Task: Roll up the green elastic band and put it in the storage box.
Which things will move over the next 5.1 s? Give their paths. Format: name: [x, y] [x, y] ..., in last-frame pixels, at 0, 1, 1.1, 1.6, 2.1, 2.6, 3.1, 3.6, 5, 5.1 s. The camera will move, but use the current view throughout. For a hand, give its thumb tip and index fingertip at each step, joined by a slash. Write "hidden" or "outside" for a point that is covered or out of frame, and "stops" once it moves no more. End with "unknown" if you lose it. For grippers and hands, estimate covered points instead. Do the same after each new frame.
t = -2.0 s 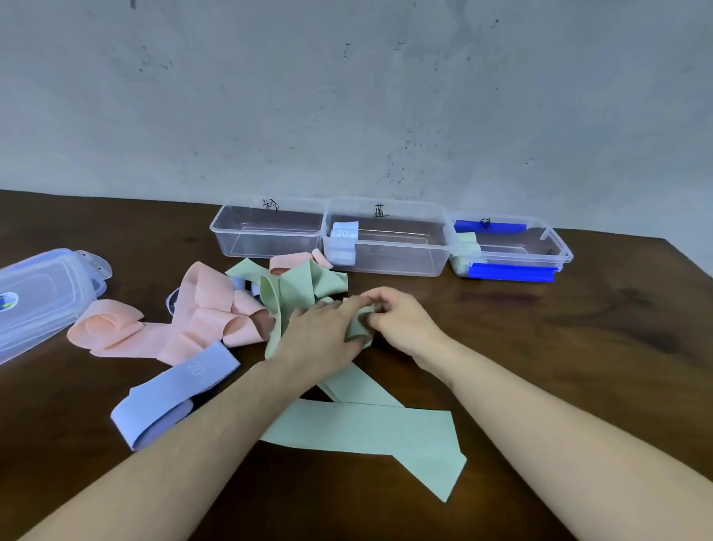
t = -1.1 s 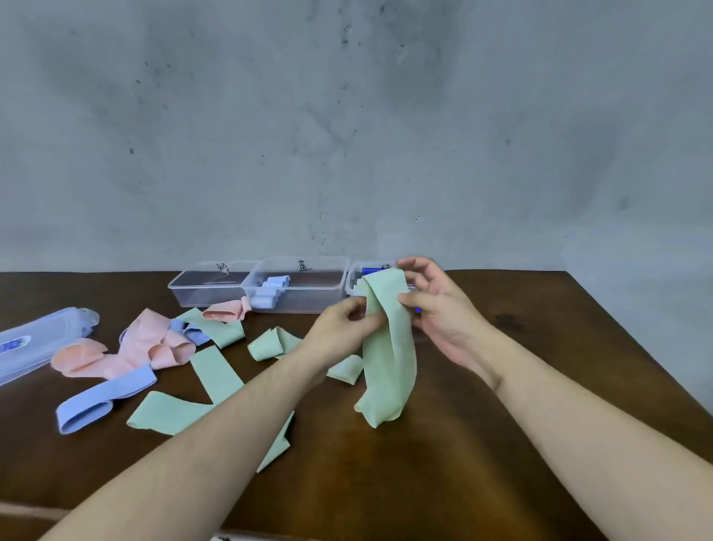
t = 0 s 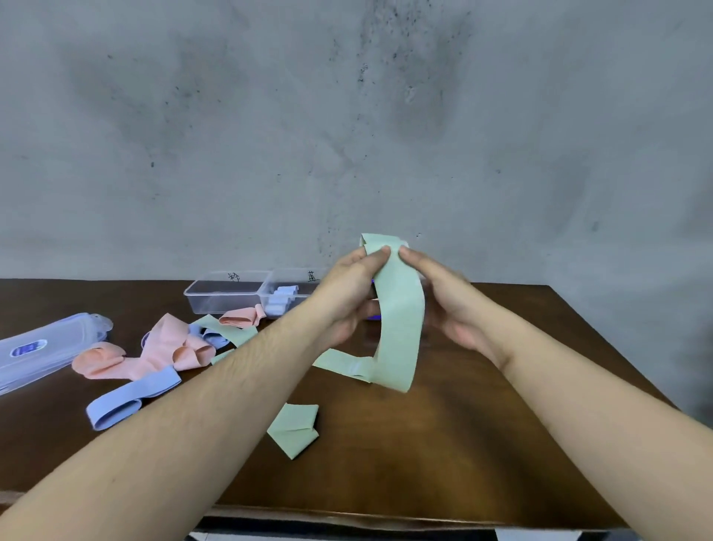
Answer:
green elastic band: [399, 312] [424, 399] [426, 394] [433, 402] stops
left hand: [388, 251]/[403, 253] [413, 326]/[410, 329] [417, 328]/[411, 324] [409, 334]/[408, 324] [430, 456]/[430, 441] [442, 470]/[440, 470] [446, 478]/[450, 474] [437, 468]/[444, 465] [442, 459]/[444, 463] [443, 458]/[444, 463]
right hand: [397, 250]/[382, 266] [423, 410]/[419, 420] [426, 409]/[424, 419] [434, 409]/[454, 406] [455, 473]/[449, 451] [452, 470]/[445, 467] [460, 477]/[448, 463] [458, 468]/[451, 467] stops

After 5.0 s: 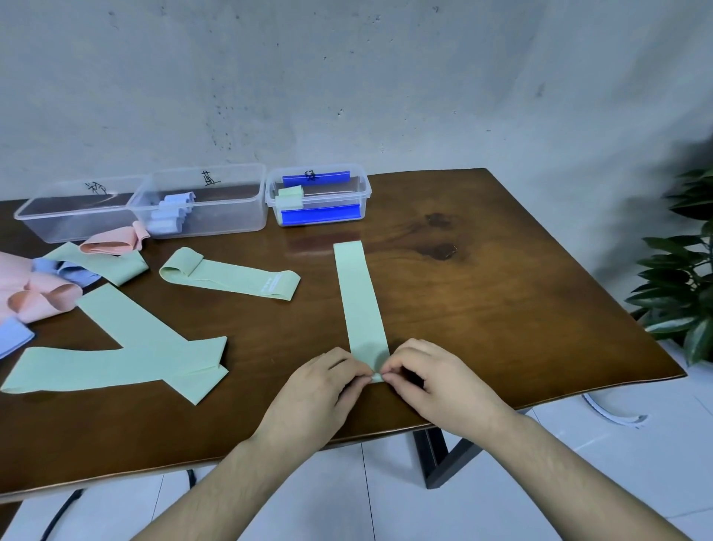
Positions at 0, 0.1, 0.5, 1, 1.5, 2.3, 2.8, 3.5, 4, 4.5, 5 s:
left hand: [369, 374]/[372, 376] [370, 374]/[373, 375] [365, 371]/[370, 367] [368, 381]/[369, 372] [365, 368]/[368, 361] [362, 372]/[365, 357] [357, 372]/[362, 356] [355, 374]/[360, 363] [355, 368]/[361, 356] [356, 363]/[361, 350] [356, 359]/[359, 345]
right hand: [386, 376]/[379, 376] [386, 377]/[380, 376] [384, 380]/[379, 369] [386, 374]/[377, 366] [381, 370]/[368, 352] [381, 374]/[372, 353] [380, 367]/[370, 351] [382, 371]/[368, 358] [376, 369]/[365, 349] [374, 363]/[365, 338] [376, 359]/[365, 341]

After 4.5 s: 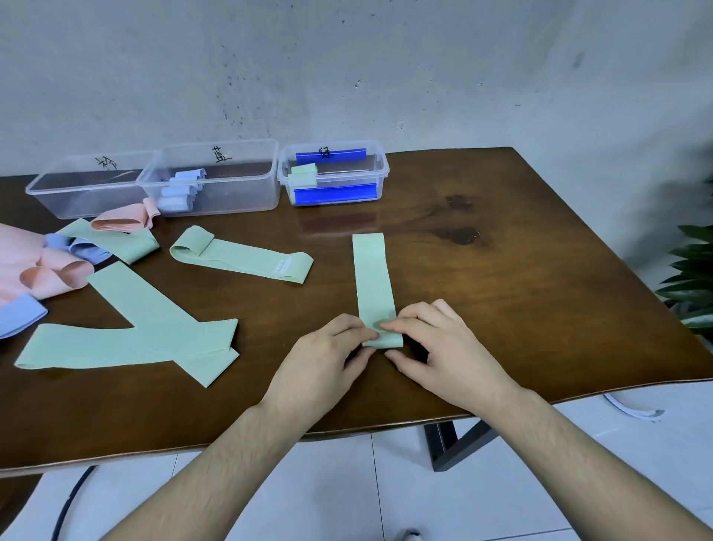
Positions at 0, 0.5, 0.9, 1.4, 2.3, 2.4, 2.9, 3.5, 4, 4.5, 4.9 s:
green elastic band: [374, 292] [374, 294] [376, 317] [375, 315] [376, 310] [377, 318] [377, 318] [378, 312] [376, 307] [378, 331] [377, 330]
left hand: [371, 351]/[376, 338] [371, 347]/[374, 332] [372, 375]/[374, 364] [365, 376]/[372, 357] [370, 362]/[375, 341] [370, 371]/[376, 351] [370, 361]/[375, 342] [374, 358]/[377, 334] [370, 348]/[372, 331] [373, 372]/[377, 358] [369, 363]/[374, 346]
right hand: [390, 351]/[381, 325] [391, 347]/[380, 328] [395, 380]/[387, 362] [393, 368]/[382, 343] [390, 362]/[378, 337] [393, 371]/[383, 351] [393, 368]/[381, 347] [391, 355]/[379, 332] [391, 345]/[377, 327] [399, 373]/[386, 353] [392, 373]/[380, 347]

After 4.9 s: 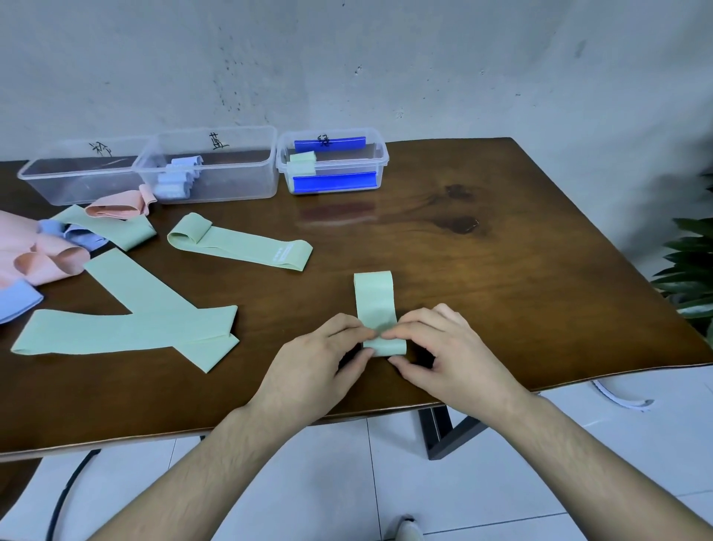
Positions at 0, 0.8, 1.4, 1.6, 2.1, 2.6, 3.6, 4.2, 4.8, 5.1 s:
green elastic band: [378, 316] [378, 309] [377, 304] [378, 302] [379, 334] [377, 335] [377, 327] [378, 320] [375, 314] [376, 311]
left hand: [370, 348]/[375, 332] [368, 342]/[373, 324] [372, 340]/[375, 317] [369, 329]/[375, 310] [367, 364]/[373, 347] [368, 361]/[372, 341] [361, 345]/[368, 323] [363, 336]/[368, 314] [363, 322]/[364, 302] [362, 325]/[367, 301]
right hand: [392, 359]/[381, 333] [389, 338]/[379, 317] [390, 330]/[380, 307] [391, 331]/[378, 302] [396, 363]/[383, 339] [392, 363]/[379, 340] [392, 346]/[380, 319] [388, 335]/[377, 308] [388, 330]/[380, 307] [387, 316]/[378, 299]

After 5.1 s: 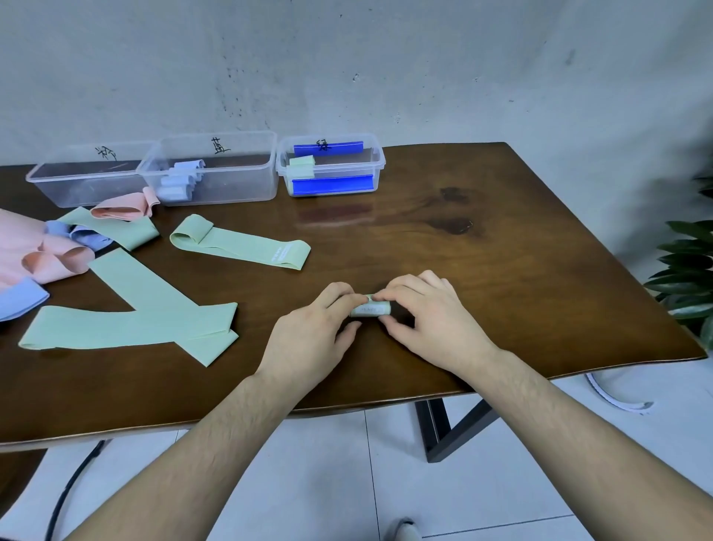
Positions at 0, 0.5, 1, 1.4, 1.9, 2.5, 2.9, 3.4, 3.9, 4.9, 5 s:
green elastic band: [371, 308] [370, 299] [370, 278] [375, 270] [376, 253] [385, 211] [346, 175] [307, 145] [322, 144] [329, 161] [329, 161]
left hand: [357, 321]/[362, 298] [360, 308]/[365, 284] [360, 282]/[365, 259] [360, 257]/[371, 259] [359, 245]/[383, 254] [359, 182]/[379, 203] [344, 184]/[341, 171] [301, 153]/[301, 133] [295, 135]/[300, 133] [313, 167]/[299, 163] [313, 166]/[300, 163]
right hand: [382, 313]/[373, 297] [379, 307]/[370, 285] [377, 285]/[370, 254] [376, 266]/[373, 255] [377, 267]/[378, 234] [379, 226]/[381, 206] [342, 190]/[343, 172] [312, 156]/[313, 138] [326, 148]/[333, 138] [331, 160]/[338, 160] [331, 161]/[339, 160]

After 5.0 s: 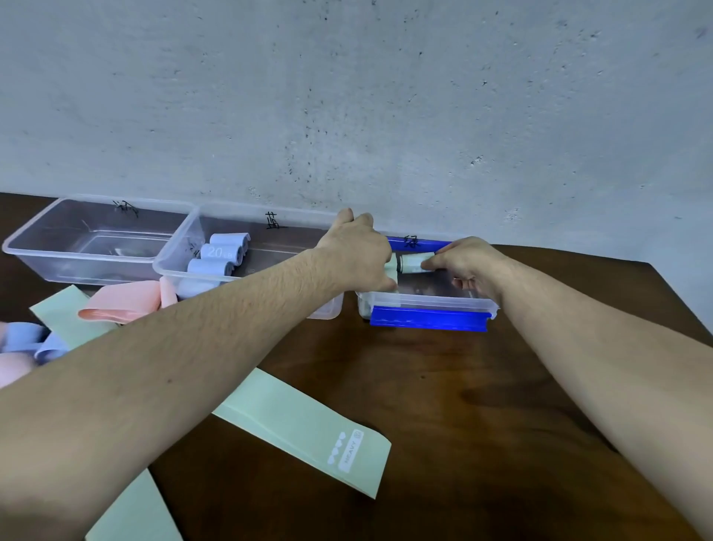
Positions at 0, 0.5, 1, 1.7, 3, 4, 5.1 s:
green elastic band: [417, 263] [413, 263] [413, 264] [413, 264] hidden [404, 299] hidden
green elastic band: [284, 417] [284, 417] [284, 417] [284, 417] [284, 417] [278, 427] outside
left hand: [401, 281]/[379, 264] [399, 281]/[381, 262] [398, 281]/[379, 264] [396, 280]/[378, 263] [373, 283]/[376, 279] [214, 375]/[229, 346] [574, 536]/[525, 480]
right hand: [420, 266]/[429, 263] [418, 268]/[427, 263] [416, 270]/[422, 273] [411, 271]/[423, 269] [387, 287]/[392, 291] [269, 446]/[286, 414] outside/[563, 517]

